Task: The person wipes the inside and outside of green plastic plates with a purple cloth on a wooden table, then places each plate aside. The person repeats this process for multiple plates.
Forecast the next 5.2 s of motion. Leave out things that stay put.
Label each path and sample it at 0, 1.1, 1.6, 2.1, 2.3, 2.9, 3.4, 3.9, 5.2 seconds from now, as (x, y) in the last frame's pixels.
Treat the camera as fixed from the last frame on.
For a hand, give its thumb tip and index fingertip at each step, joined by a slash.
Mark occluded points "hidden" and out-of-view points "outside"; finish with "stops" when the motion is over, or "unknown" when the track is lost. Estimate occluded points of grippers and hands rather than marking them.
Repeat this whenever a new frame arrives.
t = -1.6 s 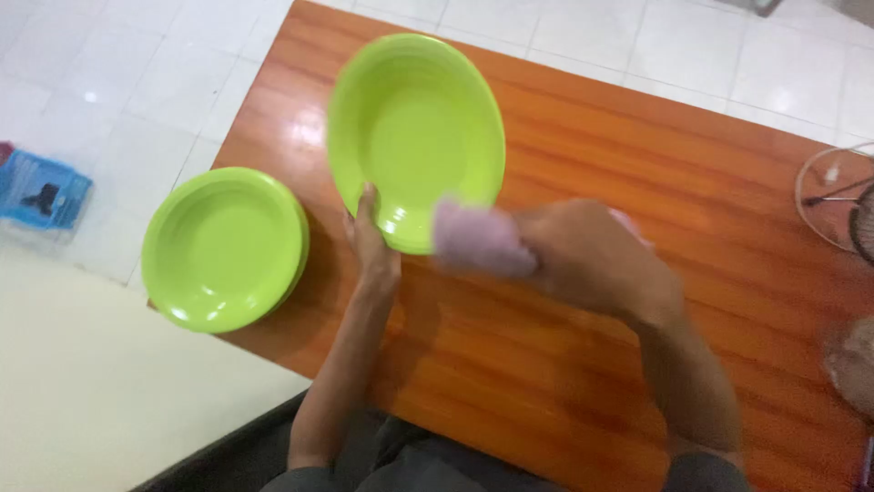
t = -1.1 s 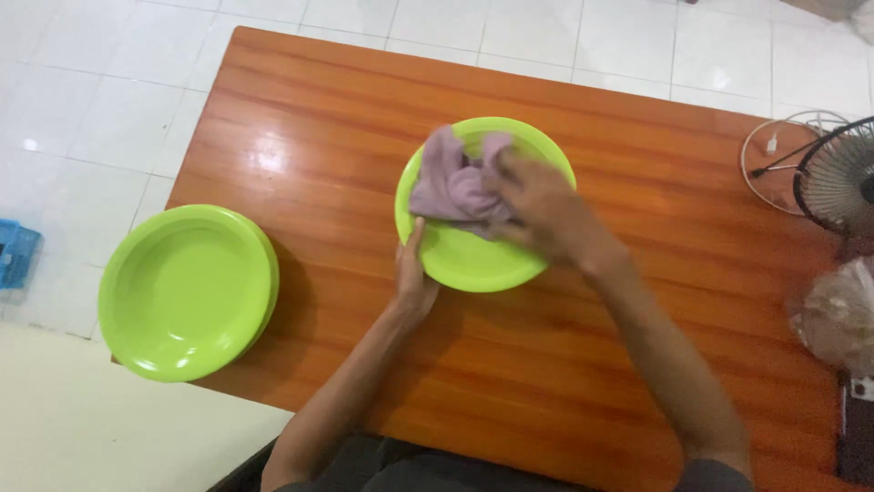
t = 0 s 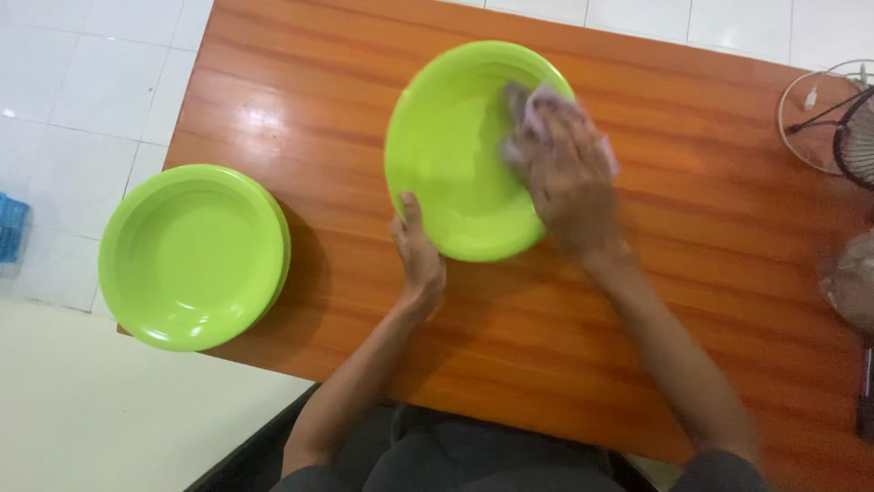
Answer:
green plastic plate: (481, 150) (726, 195) (766, 165) (807, 202) (773, 199) (774, 227) (721, 218) (787, 303) (788, 215)
purple cloth: (546, 123) outside (728, 267) outside (857, 338) (708, 279) (806, 212) outside outside
left hand: (400, 188)/(429, 192) (652, 196)/(644, 197) (683, 173)/(680, 157) (703, 165)/(721, 58) (660, 173)/(657, 121) (666, 194)/(708, 209) (651, 194)/(685, 223) (711, 230)/(733, 254) (619, 220)/(698, 209)
right hand: (513, 156)/(522, 123) outside (714, 273)/(717, 248) (855, 352)/(863, 309) outside/(853, 264) (705, 303)/(710, 270) (769, 232)/(804, 172) outside outside

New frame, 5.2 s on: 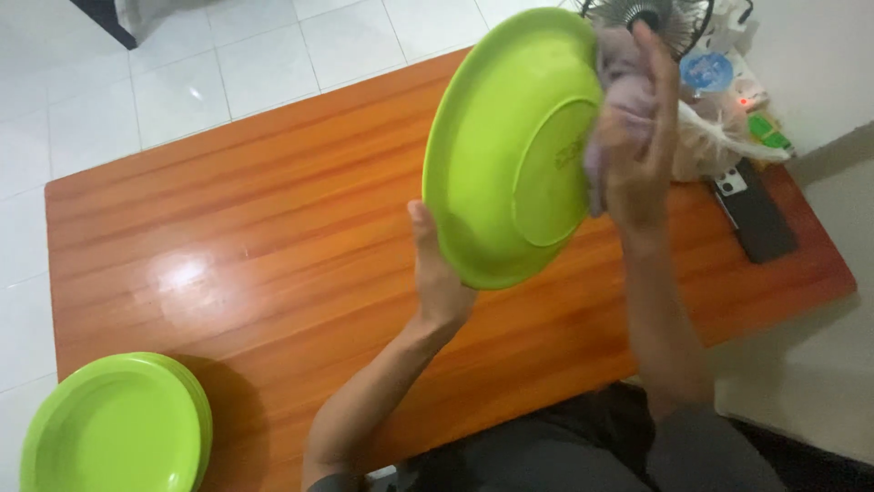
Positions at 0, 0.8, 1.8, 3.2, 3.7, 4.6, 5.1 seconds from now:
green plastic plate: (516, 148) (553, 173) (479, 152) (369, 48) (521, 110) (470, 96) (476, 101)
purple cloth: (619, 109) (597, 126) (587, 85) (484, 158) (655, 63) (628, 53) (456, 108)
left hand: (412, 210)/(471, 173) (502, 133)/(497, 196) (391, 131)/(402, 147) (267, 149)/(283, 100) (399, 127)/(441, 160) (348, 126)/(395, 88) (381, 142)/(455, 109)
right hand: (617, 124)/(647, 66) (600, 101)/(578, 67) (592, 43)/(573, 28) (485, 135)/(503, 127) (642, 58)/outside (622, 44)/(690, 6) (430, 204)/(411, 134)

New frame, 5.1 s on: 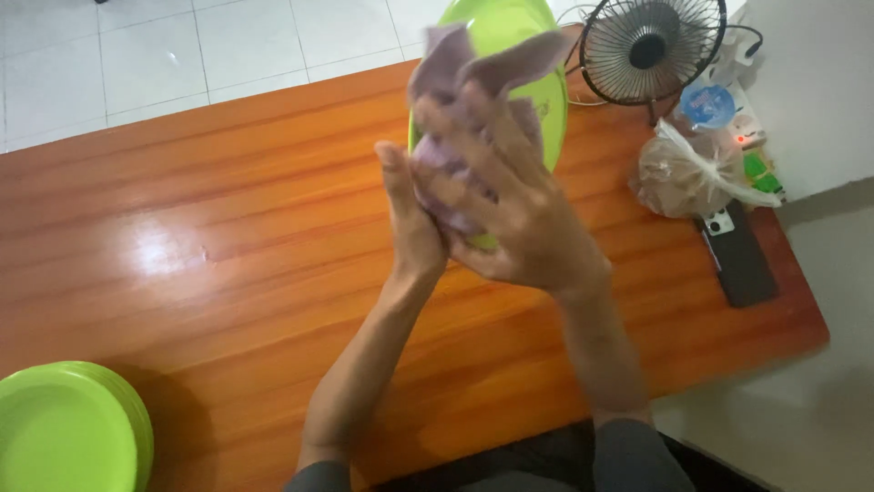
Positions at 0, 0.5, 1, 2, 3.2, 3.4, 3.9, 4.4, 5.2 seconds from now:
green plastic plate: (492, 116) (508, 131) (395, 53) (553, 215) (490, 252) (458, 213) (428, 113) (489, 121) (470, 184)
purple cloth: (471, 123) (506, 111) (487, 103) (621, 147) (574, 206) (564, 160) (575, 82) (604, 92) (588, 162)
left hand: (388, 152)/(467, 121) (431, 190)/(467, 180) (273, 136)/(312, 69) (543, 247)/(527, 252) (503, 234)/(498, 248) (430, 184)/(425, 213) (309, 105)/(334, 136) (387, 104)/(334, 36) (430, 143)/(423, 158)
right hand: (435, 220)/(422, 148) (437, 202)/(478, 117) (463, 151)/(493, 66) (622, 136)/(591, 120) (546, 255)/(531, 187) (528, 218)/(525, 113) (536, 127)/(537, 65) (560, 87)/(588, 33) (563, 181)/(582, 127)

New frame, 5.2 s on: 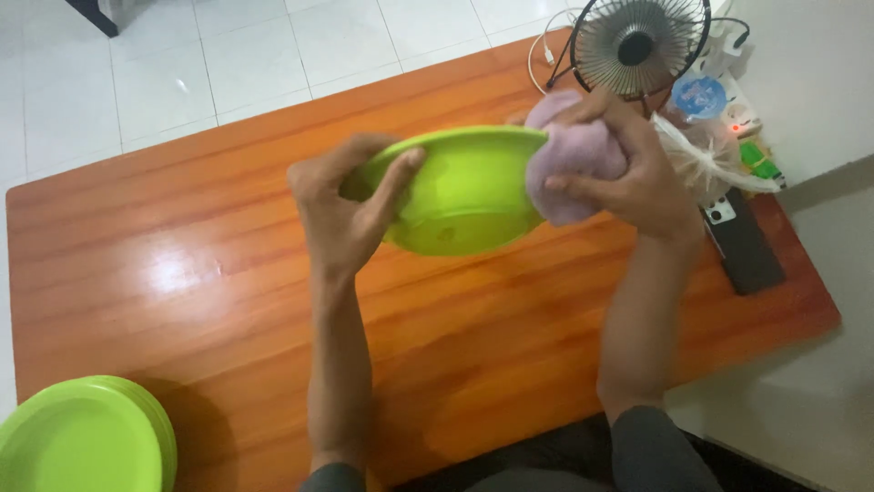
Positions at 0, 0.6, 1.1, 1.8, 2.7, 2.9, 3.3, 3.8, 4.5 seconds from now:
green plastic plate: (457, 187) (462, 216) (452, 184) (477, 164) (486, 208) (478, 187) (495, 193) (513, 214) (496, 231)
purple cloth: (574, 161) (542, 185) (574, 170) (617, 114) (582, 175) (612, 160) (633, 165) (637, 179) (570, 207)
left hand: (415, 150)/(410, 164) (463, 184)/(454, 181) (398, 147)/(393, 155) (381, 159)/(383, 164) (449, 189)/(443, 189) (392, 166)/(388, 167) (414, 174)/(407, 178) (466, 193)/(456, 180) (500, 217)/(493, 195)
right hand: (550, 181)/(566, 128) (507, 214)/(498, 143) (543, 213)/(527, 154) (570, 154)/(576, 145) (547, 221)/(568, 116) (574, 205)/(601, 113) (576, 189)/(584, 145) (580, 227)/(617, 121) (542, 267)/(523, 155)

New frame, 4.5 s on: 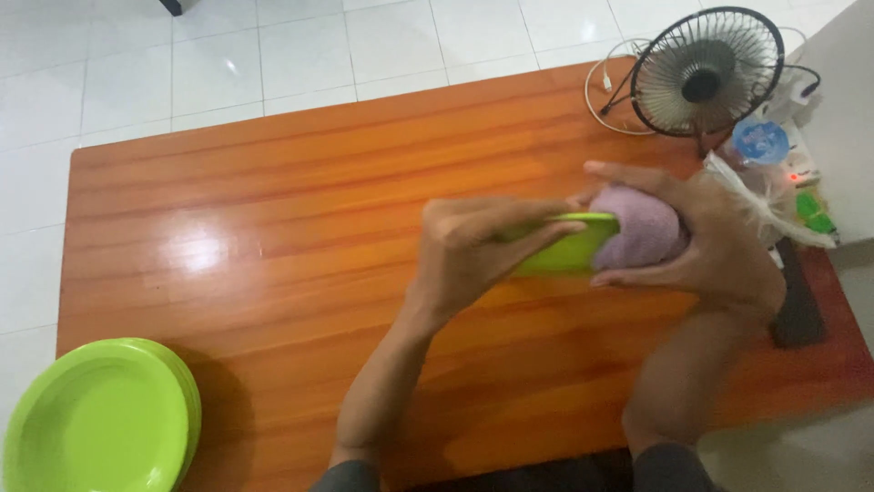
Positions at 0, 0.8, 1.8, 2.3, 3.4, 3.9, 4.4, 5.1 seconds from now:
green plastic plate: (557, 242) (504, 161) (627, 246) (570, 229) (581, 269) (592, 247) (568, 249) (583, 255)
purple cloth: (638, 228) (630, 153) (729, 289) (615, 307) (670, 311) (674, 316) (550, 343) (609, 347)
left hand: (568, 228)/(565, 206) (419, 110)/(399, 103) (530, 217)/(532, 240) (484, 230)/(506, 229) (486, 238)/(508, 238) (480, 234)/(503, 220) (486, 246)/(516, 239) (494, 243)/(512, 248)
right hand: (598, 284)/(596, 168) (594, 141)/(633, 117) (711, 278)/(743, 231) (621, 287)/(617, 282) (646, 294)/(690, 267) (669, 307)/(670, 295) (559, 321)/(550, 329) (630, 330)/(617, 308)

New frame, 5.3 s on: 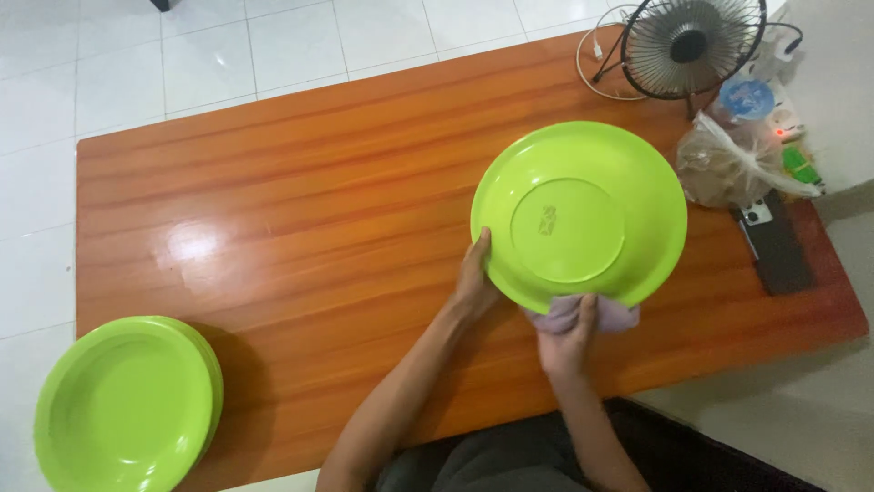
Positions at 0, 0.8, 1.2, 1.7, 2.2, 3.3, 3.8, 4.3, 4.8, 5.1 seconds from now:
green plastic plate: (579, 219) (567, 214) (571, 237) (583, 217) (581, 226) (551, 228) (544, 230) (554, 246) (551, 222) (577, 263)
purple cloth: (582, 314) (602, 303) (669, 277) (642, 286) (656, 292) (596, 227) (556, 209) (590, 221) (606, 222) (528, 260)
left hand: (491, 224)/(505, 226) (477, 220)/(498, 214) (471, 212)/(491, 222) (481, 223)/(509, 219) (495, 224)/(513, 225) (485, 234)/(503, 240) (476, 229)/(494, 239) (497, 242)/(511, 252) (490, 236)/(503, 237) (492, 239)/(514, 251)
right hand: (602, 295)/(588, 272) (600, 286)/(595, 274) (662, 274)/(647, 254) (642, 266)/(630, 248) (653, 276)/(640, 260) (539, 244)/(610, 180) (533, 222)/(590, 166) (550, 232)/(580, 190) (578, 221)/(604, 181) (481, 283)/(494, 268)

